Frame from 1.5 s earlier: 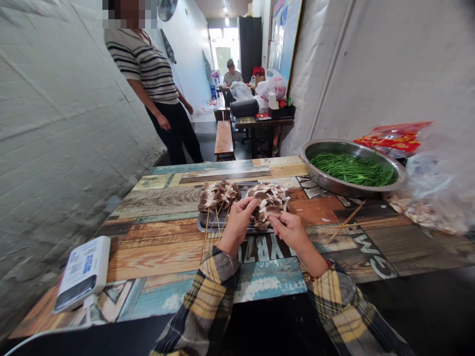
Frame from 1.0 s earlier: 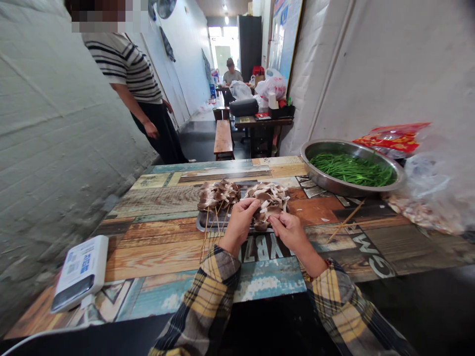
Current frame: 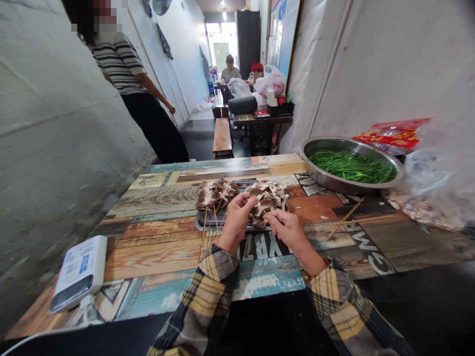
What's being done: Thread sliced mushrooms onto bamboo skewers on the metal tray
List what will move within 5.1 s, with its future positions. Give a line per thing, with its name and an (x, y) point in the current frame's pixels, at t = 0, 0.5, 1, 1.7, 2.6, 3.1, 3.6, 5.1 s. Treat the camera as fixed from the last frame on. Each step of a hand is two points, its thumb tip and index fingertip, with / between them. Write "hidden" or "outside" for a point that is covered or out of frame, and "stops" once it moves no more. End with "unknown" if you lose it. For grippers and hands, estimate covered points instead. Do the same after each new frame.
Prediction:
bamboo skewer with mushroom slices: (267, 212) (266, 211) (275, 206) (285, 202) (275, 210) (271, 213) stops
left hand: (258, 198)/(256, 198) (258, 198)/(257, 203) (251, 195)/(254, 193) (247, 199)/(248, 199) (246, 197)/(243, 188) (245, 195)/(243, 196) stops
right hand: (267, 216)/(263, 221) (268, 217)/(264, 222) (275, 209)/(272, 216) (285, 206)/(280, 210) (275, 213)/(272, 219) (272, 214)/(270, 222) stops

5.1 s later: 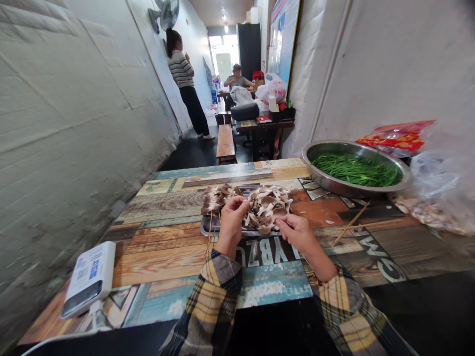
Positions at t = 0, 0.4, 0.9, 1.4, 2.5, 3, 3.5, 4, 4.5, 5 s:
bamboo skewer with mushroom slices: (275, 220) (275, 219) (282, 212) (285, 210) (279, 216) (275, 219) (275, 219) (274, 220) (270, 225) (270, 225)
left hand: (250, 202)/(247, 202) (249, 200)/(246, 202) (253, 203)/(250, 203) (271, 228)/(272, 225) (254, 204)/(253, 200) (250, 202)/(243, 201) (253, 206)/(251, 201) (244, 201)/(238, 198) (245, 201)/(242, 202) (247, 202)/(245, 201)
right hand: (276, 220)/(273, 227) (276, 220)/(274, 227) (283, 214)/(280, 220) (284, 211)/(281, 218) (278, 218)/(277, 226) (276, 220)/(274, 228) (276, 219)/(273, 227) (274, 222)/(273, 230) (272, 227)/(271, 234) (273, 226)/(272, 234)

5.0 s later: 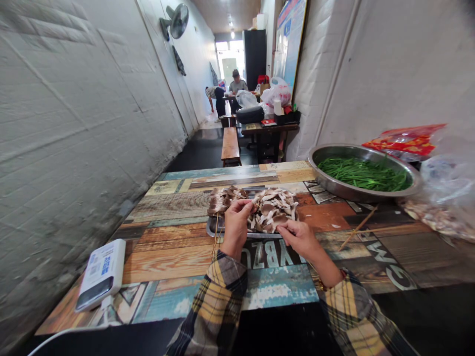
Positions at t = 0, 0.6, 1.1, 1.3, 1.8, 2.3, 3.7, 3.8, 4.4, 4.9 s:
bamboo skewer with mushroom slices: (276, 226) (278, 225) (278, 225) (277, 226) (282, 221) (290, 214) (282, 221) (282, 221) (278, 226) (276, 228)
brown and white mushroom slice: (254, 205) (260, 209) (261, 209) (261, 210) (266, 208) hidden hidden hidden hidden hidden
left hand: (254, 204)/(251, 203) (261, 207)/(260, 208) (261, 205)/(264, 204) (263, 207)/(264, 208) (258, 204)/(260, 201) (264, 222)/(267, 220) (254, 204)/(248, 204) (253, 203)/(247, 203) (253, 203)/(250, 202) (251, 204)/(247, 205)
right hand: (279, 228)/(278, 236) (280, 226)/(279, 235) (279, 227)/(278, 234) (279, 228)/(279, 236) (283, 222)/(282, 230) (290, 215)/(288, 222) (282, 223)/(280, 231) (283, 223)/(280, 232) (279, 228)/(279, 235) (278, 229)/(278, 237)

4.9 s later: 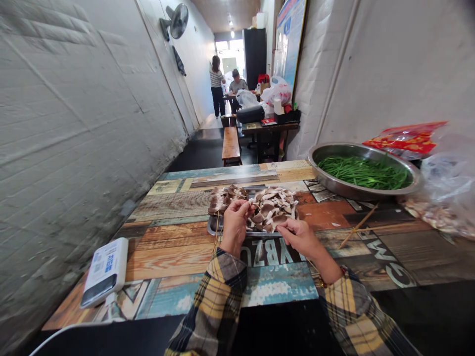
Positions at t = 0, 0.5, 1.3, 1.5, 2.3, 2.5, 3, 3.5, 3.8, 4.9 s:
bamboo skewer with mushroom slices: (276, 226) (276, 226) (276, 225) (276, 224) (276, 223) (278, 222) (296, 209) (295, 209) (294, 207) (280, 223)
brown and white mushroom slice: (251, 206) (252, 206) (258, 207) (258, 207) (263, 209) (265, 208) hidden hidden hidden hidden
left hand: (251, 203)/(247, 204) (252, 203)/(248, 204) (259, 207)/(256, 208) (258, 205)/(257, 204) (264, 207)/(263, 210) (262, 205)/(262, 206) (253, 207)/(255, 204) (259, 205)/(262, 200) (271, 204)/(273, 204) (254, 201)/(251, 199)
right hand: (278, 227)/(278, 235) (277, 228)/(277, 237) (277, 226)/(278, 236) (277, 225)/(278, 235) (277, 225)/(280, 236) (278, 224)/(279, 234) (298, 209)/(294, 214) (296, 210)/(292, 217) (296, 210)/(291, 216) (281, 225)/(280, 234)

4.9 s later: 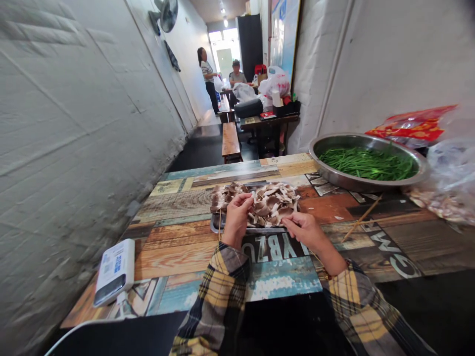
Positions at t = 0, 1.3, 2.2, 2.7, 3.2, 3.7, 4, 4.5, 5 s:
bamboo skewer with mushroom slices: (282, 219) (279, 222) (279, 222) (279, 222) (279, 220) (280, 219) (278, 221) (279, 222) (296, 208)
brown and white mushroom slice: (253, 197) (254, 200) (256, 201) (257, 201) (258, 202) (258, 200) (258, 203) (261, 206) (281, 191)
left hand: (255, 198)/(253, 196) (253, 197)/(252, 198) (256, 198)/(256, 199) (257, 200)/(255, 200) (261, 201)/(257, 201) (254, 196)/(258, 195) (259, 200)/(261, 203) (263, 204)/(260, 209) (249, 197)/(251, 196)
right hand: (283, 221)/(282, 229) (279, 223)/(280, 230) (280, 222)/(281, 231) (280, 223)/(280, 230) (280, 222)/(281, 229) (281, 220)/(280, 228) (280, 222)/(280, 230) (280, 222)/(281, 231) (295, 208)/(292, 214)

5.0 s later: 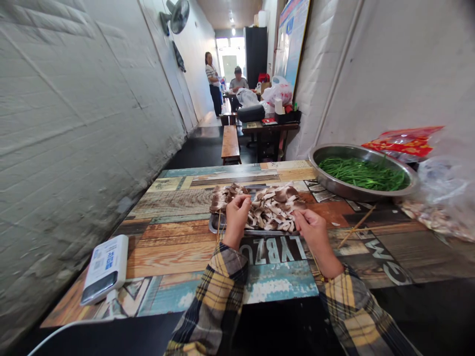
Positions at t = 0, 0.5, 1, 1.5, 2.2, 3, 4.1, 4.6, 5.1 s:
bamboo skewer with mushroom slices: (295, 212) (292, 210) (284, 217) (277, 225) stops
brown and white mushroom slice: hidden hidden (248, 198) (245, 197) (249, 197) (252, 200) (259, 202) (258, 202) (260, 206)
left hand: (250, 198)/(251, 198) (258, 212)/(259, 214) (254, 199)/(249, 201) (249, 196)/(244, 195) (253, 199)/(249, 198) (255, 199)/(252, 200) (261, 205)/(260, 206) (260, 201)/(262, 204) (263, 205)/(263, 208)
right hand: (294, 212)/(291, 218) (293, 211)/(290, 218) (284, 219)/(282, 227) (278, 227)/(278, 235) (277, 228)/(276, 235) (279, 226)/(277, 232) (279, 225)/(281, 234) (279, 225)/(278, 233) (279, 227)/(284, 238)

